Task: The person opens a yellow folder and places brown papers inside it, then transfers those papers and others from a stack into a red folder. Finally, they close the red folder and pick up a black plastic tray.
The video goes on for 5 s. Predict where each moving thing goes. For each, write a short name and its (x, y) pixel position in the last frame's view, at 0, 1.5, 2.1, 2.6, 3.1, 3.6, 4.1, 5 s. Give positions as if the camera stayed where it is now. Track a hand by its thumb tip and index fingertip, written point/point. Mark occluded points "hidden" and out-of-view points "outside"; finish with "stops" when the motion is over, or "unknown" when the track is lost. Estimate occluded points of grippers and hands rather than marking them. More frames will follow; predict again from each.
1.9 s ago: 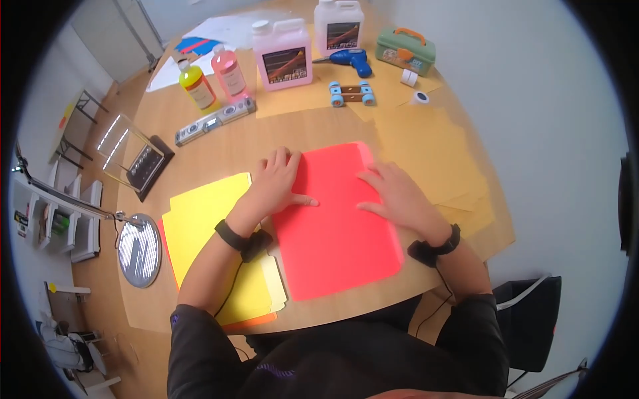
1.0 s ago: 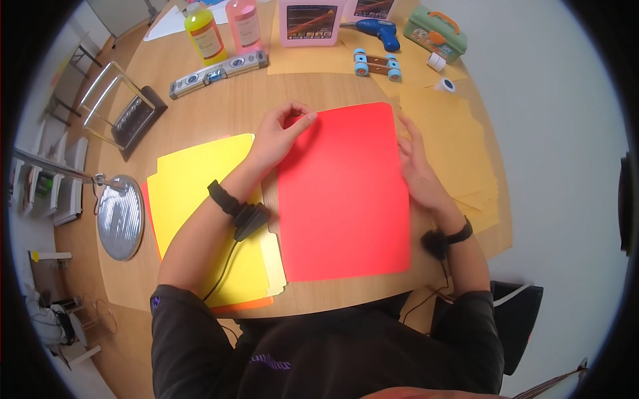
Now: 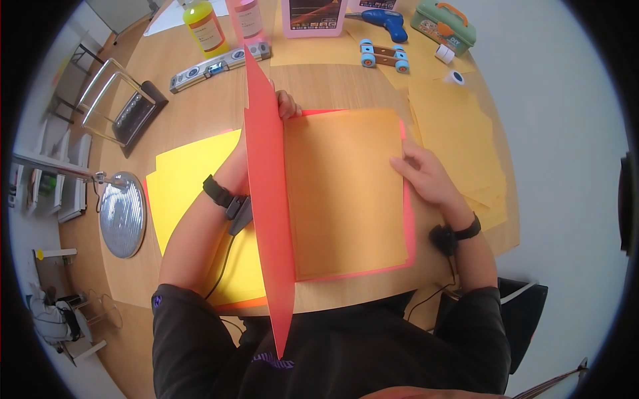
red folder: (270, 199) (266, 195) (270, 196) (277, 197) (282, 196) (275, 201) (280, 202) (285, 201)
brown paper sheet: (346, 193) (480, 150) (474, 157) (497, 167) stops
left hand: (273, 86)/(276, 112) (273, 84)/(273, 106) (272, 80)/(276, 110) (276, 82)/(278, 113) (284, 94)/(280, 113) (280, 85)/(277, 107) stops
right hand: (393, 160)/(403, 169) (506, 125)/(501, 120) (491, 136)/(496, 124) (447, 158)/(465, 124) (446, 165)/(460, 131) (386, 190)/(399, 140) (386, 191)/(394, 146) (405, 165)/(394, 155)

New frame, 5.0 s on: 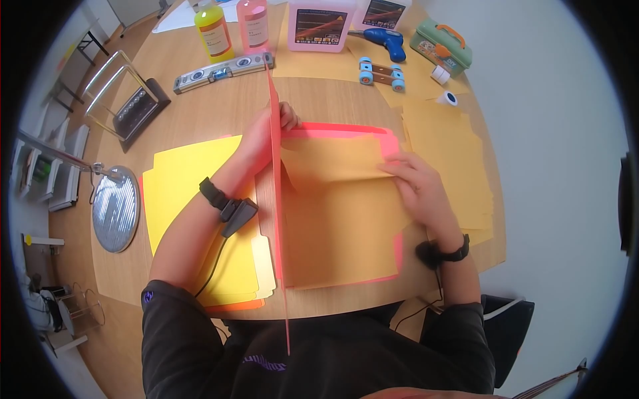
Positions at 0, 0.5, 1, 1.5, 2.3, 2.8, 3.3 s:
red folder: (278, 207) (298, 203) (308, 205) (311, 204) stops
brown paper sheet: (344, 192) (375, 164) (412, 161) (409, 155) stops
left hand: (282, 96)/(280, 123) (286, 97)/(293, 116) (281, 94)/(288, 121) (283, 95)/(293, 118) (283, 94)/(297, 116) stops
right hand: (395, 180)/(385, 170) (423, 158)/(423, 138) (441, 156)/(442, 140) (425, 163)/(431, 139) (374, 210)/(377, 164) (385, 199)/(381, 169) (384, 195)/(381, 170)

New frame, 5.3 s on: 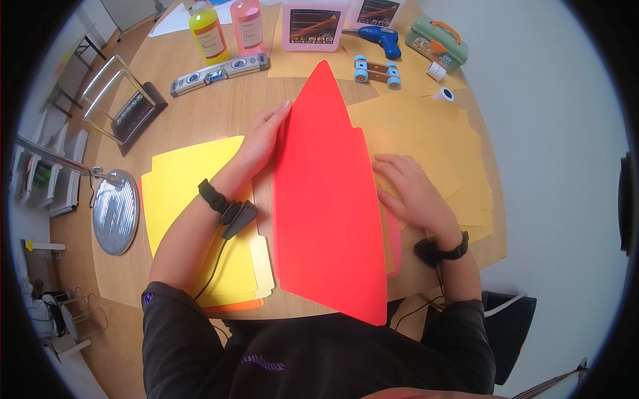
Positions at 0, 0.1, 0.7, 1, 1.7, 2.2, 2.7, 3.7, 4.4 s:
red folder: (326, 204) (326, 205) (331, 206) (330, 205) (332, 206) (335, 206) (335, 206) (336, 207) (340, 204)
left hand: (285, 101)/(304, 110) (286, 102)/(304, 111) (289, 103)/(305, 114) (288, 102)/(305, 113) (290, 104)/(306, 114) (292, 105)/(306, 117) (291, 105)/(306, 116) (292, 105)/(306, 118) (297, 108)/(304, 123)

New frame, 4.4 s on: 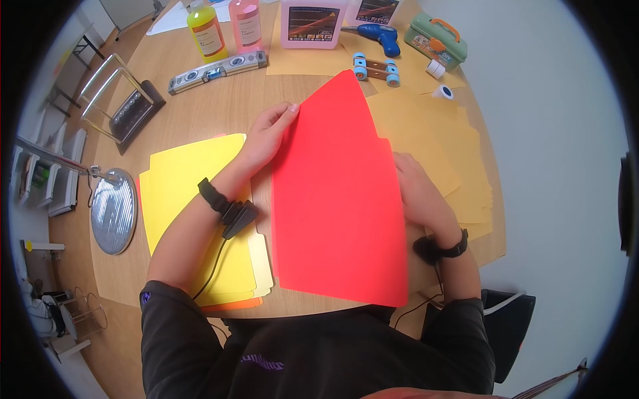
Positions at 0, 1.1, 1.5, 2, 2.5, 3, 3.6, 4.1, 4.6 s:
brown paper sheet: (405, 147) (405, 147) (405, 147) (405, 147) (405, 147) (405, 140) (402, 137) (432, 136) (451, 163)
right hand: (381, 189)/(377, 163) (385, 190)/(379, 163) (386, 190)/(378, 162) (386, 188)/(377, 159) (387, 186)/(379, 162) (395, 169)/(398, 165) (422, 148)/(424, 144) (453, 145)/(460, 137) (479, 167)/(482, 161)

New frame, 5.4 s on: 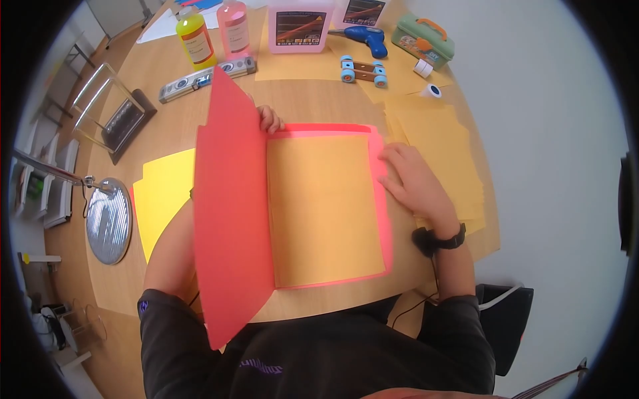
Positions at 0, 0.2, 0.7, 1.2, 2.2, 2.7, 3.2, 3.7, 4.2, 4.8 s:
red folder: (234, 207) (244, 208) (252, 209) (265, 209) (270, 206) (276, 208) (282, 205) (278, 210) (271, 215) (193, 218)
left hand: (254, 106)/(259, 128) (257, 107)/(261, 129) (263, 103)/(261, 127) (263, 104)/(263, 128) (262, 99)/(266, 128) (262, 98)/(270, 127) (265, 99)/(266, 125) (262, 98)/(270, 125) (268, 100)/(270, 123) (231, 98)/(239, 128)
right hand: (383, 177)/(386, 158) (383, 177)/(385, 156) (370, 181)/(371, 148) (357, 186)/(359, 170) (350, 191)/(344, 178) (350, 194)/(344, 178) (347, 190)/(343, 174) (352, 193)/(354, 183) (352, 192)/(357, 183) (347, 186)/(353, 175)

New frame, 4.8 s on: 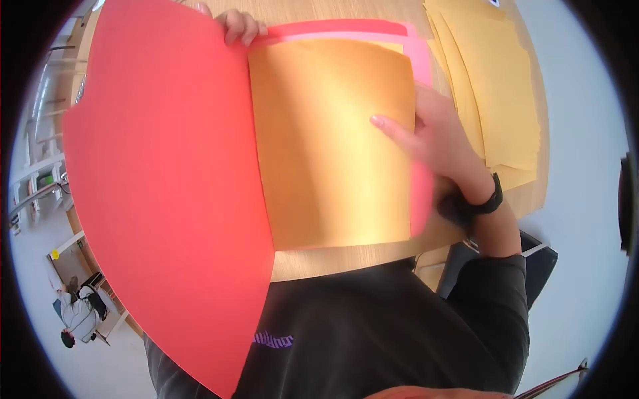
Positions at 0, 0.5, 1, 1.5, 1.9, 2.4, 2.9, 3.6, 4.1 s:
red folder: (175, 175) (222, 154) (231, 151) (186, 154) (212, 150) (209, 140) (219, 158) (195, 171) (215, 160)
brown paper sheet: (332, 145) (341, 138) (341, 138) (341, 138) (341, 138) (341, 138) (344, 138) (342, 123) (366, 112)
left hand: (194, 12)/(213, 44) (216, 2)/(236, 36) (213, 2)/(231, 37) (190, 13)/(228, 46) (209, 2)/(232, 36) (215, 5)/(229, 37) (201, 1)/(228, 38) (206, 5)/(231, 41) (200, 7)/(235, 40)
right hand: (378, 109)/(387, 92) (386, 113)/(390, 78) (447, 302)/(449, 307) (386, 223)/(380, 225) (417, 220)/(410, 218) (445, 358)/(440, 340) (393, 126)/(397, 56) (422, 84)/(415, 63) (431, 69)/(426, 45)

